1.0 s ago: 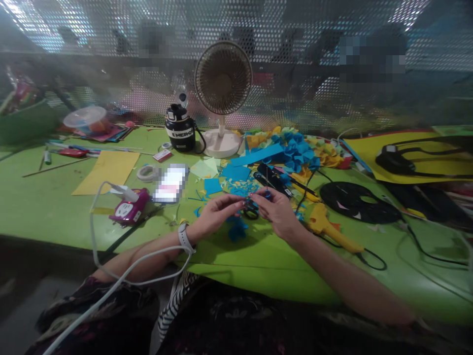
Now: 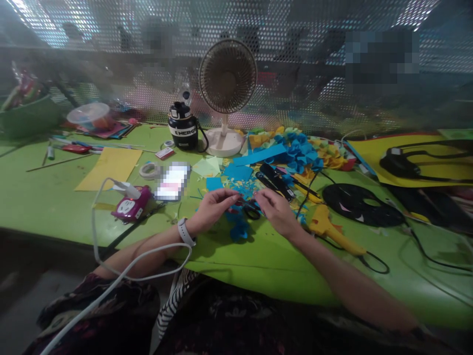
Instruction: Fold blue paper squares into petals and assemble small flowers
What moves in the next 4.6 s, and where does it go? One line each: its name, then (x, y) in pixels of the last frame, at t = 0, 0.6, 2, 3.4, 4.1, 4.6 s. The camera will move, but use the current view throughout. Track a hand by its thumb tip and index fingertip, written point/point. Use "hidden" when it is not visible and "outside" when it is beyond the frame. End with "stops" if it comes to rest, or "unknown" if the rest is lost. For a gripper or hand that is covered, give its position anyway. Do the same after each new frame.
right hand: (255, 192)/(255, 204) (249, 200)/(252, 209) (246, 204)/(251, 215) (247, 205)/(244, 204) (246, 206)/(241, 202) (245, 209)/(240, 204)

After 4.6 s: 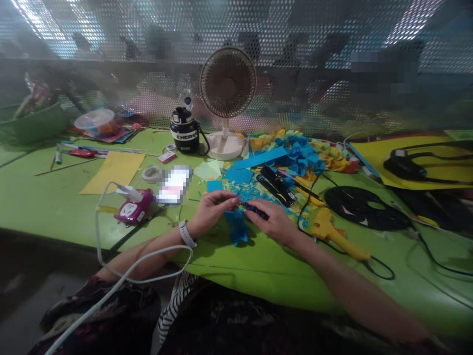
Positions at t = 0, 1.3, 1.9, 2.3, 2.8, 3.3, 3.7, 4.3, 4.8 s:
left hand: (239, 200)/(236, 198) (239, 202)/(232, 203) (237, 200)/(231, 204) (237, 198)/(233, 200) (239, 203)/(236, 201) (239, 202)/(235, 203) (239, 202)/(235, 202) (235, 194)/(229, 199) (228, 187)/(225, 191)
right hand: (246, 212)/(241, 207) (246, 211)/(239, 204) (246, 213)/(241, 201) (247, 212)/(239, 203) (249, 209)/(241, 203) (245, 215)/(239, 208) (247, 210)/(241, 206) (248, 207)/(244, 216) (246, 207)/(246, 214)

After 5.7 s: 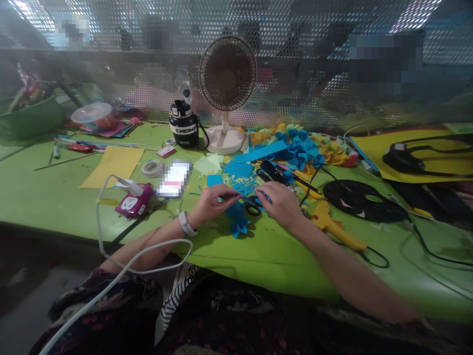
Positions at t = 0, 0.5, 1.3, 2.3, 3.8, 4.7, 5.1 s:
left hand: (240, 198)/(241, 197) (240, 203)/(243, 200) (240, 204)/(241, 202) (241, 206)/(242, 199) (237, 199)/(233, 200) (243, 208)/(242, 198) (243, 206)/(239, 201)
right hand: (256, 194)/(253, 194) (246, 205)/(246, 201) (246, 206)/(244, 206) (249, 205)/(245, 205) (253, 205)/(255, 197) (253, 200)/(251, 203) (252, 198)/(253, 204)

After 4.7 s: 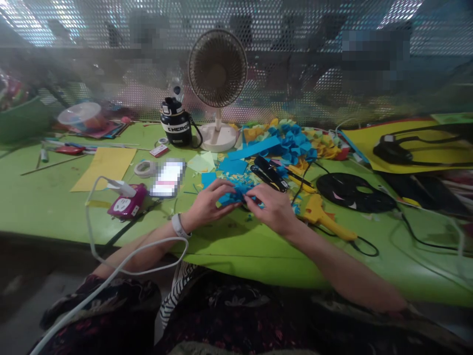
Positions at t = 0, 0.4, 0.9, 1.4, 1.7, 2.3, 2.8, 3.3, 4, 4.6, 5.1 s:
small blue paper flower: (238, 196) (238, 195) (236, 192) (240, 192) (236, 193) (238, 191) (235, 189) (222, 181) (217, 180) stops
left hand: (237, 205)/(236, 195) (237, 203)/(233, 198) (231, 198)/(231, 197) (229, 199)/(233, 197) (229, 199)/(229, 197) (240, 207)/(233, 194) (232, 193)/(230, 192) (226, 184)/(221, 183) (223, 182)/(221, 182) stops
right hand: (246, 196)/(245, 200) (246, 195)/(247, 200) (249, 192)/(248, 197) (254, 188)/(246, 179) (248, 198)/(240, 189) (248, 188)/(248, 191) (245, 189)/(244, 193) (275, 169)/(274, 172) (271, 179)/(271, 179) (268, 178)/(266, 177) (260, 185)/(258, 186)

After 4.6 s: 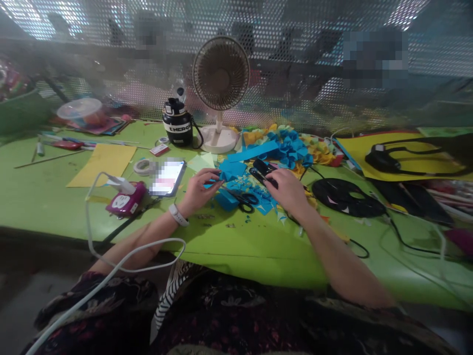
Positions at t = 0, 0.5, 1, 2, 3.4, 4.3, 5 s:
right hand: (267, 180)/(265, 180) (259, 187)/(257, 187) (264, 180)/(267, 172) (263, 187)/(263, 185) (266, 184)/(268, 169) (261, 195)/(253, 191) (260, 194)/(253, 191)

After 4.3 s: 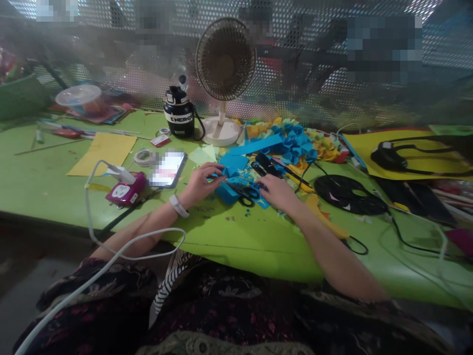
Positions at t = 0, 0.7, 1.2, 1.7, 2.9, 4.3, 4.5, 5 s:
yellow hot glue gun: (320, 211) (320, 211) (320, 211) (316, 214) (271, 185) (259, 195) stops
small blue paper flower: (221, 175) (221, 174) (222, 176) (222, 175) (223, 174) (235, 182) stops
left hand: (225, 178)/(222, 178) (224, 177)/(222, 177) (225, 178)/(223, 179) (226, 178)/(224, 179) (227, 179)/(225, 179) (234, 189)/(233, 188) stops
right hand: (262, 189)/(255, 185) (261, 189)/(254, 186) (295, 167)/(292, 165) (319, 224)/(317, 214) (266, 197)/(272, 194) (252, 203)/(263, 207) stops

